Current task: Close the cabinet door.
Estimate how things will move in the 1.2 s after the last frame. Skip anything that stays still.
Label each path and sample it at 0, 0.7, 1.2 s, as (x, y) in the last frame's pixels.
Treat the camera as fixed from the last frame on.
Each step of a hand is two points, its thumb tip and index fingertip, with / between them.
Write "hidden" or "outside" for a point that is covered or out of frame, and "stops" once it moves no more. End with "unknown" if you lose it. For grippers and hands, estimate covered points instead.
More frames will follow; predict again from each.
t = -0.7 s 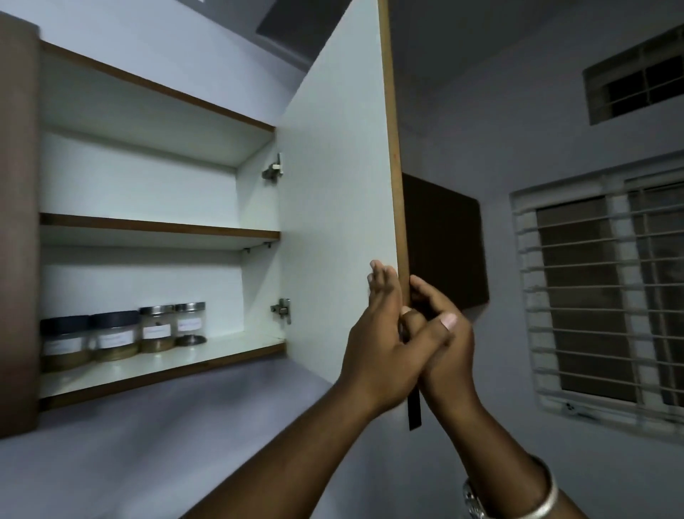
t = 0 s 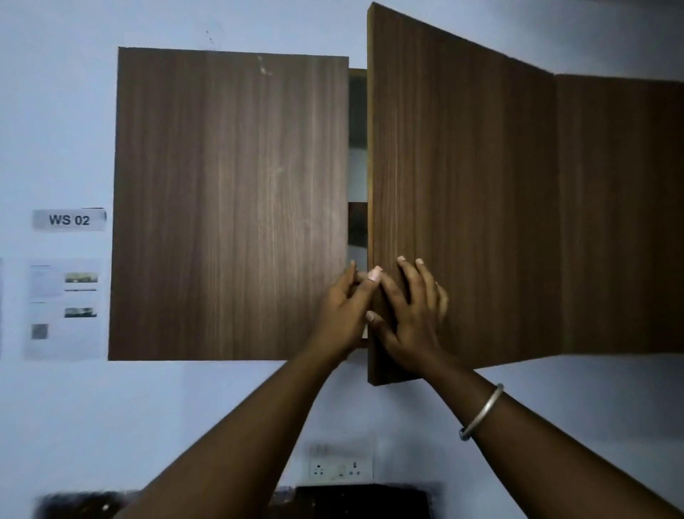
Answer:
wooden cabinet door with white inner face: (470, 203) (423, 213) (424, 212)
left hand: (379, 275)/(377, 260) (336, 301)/(327, 269) (336, 302)/(329, 269)

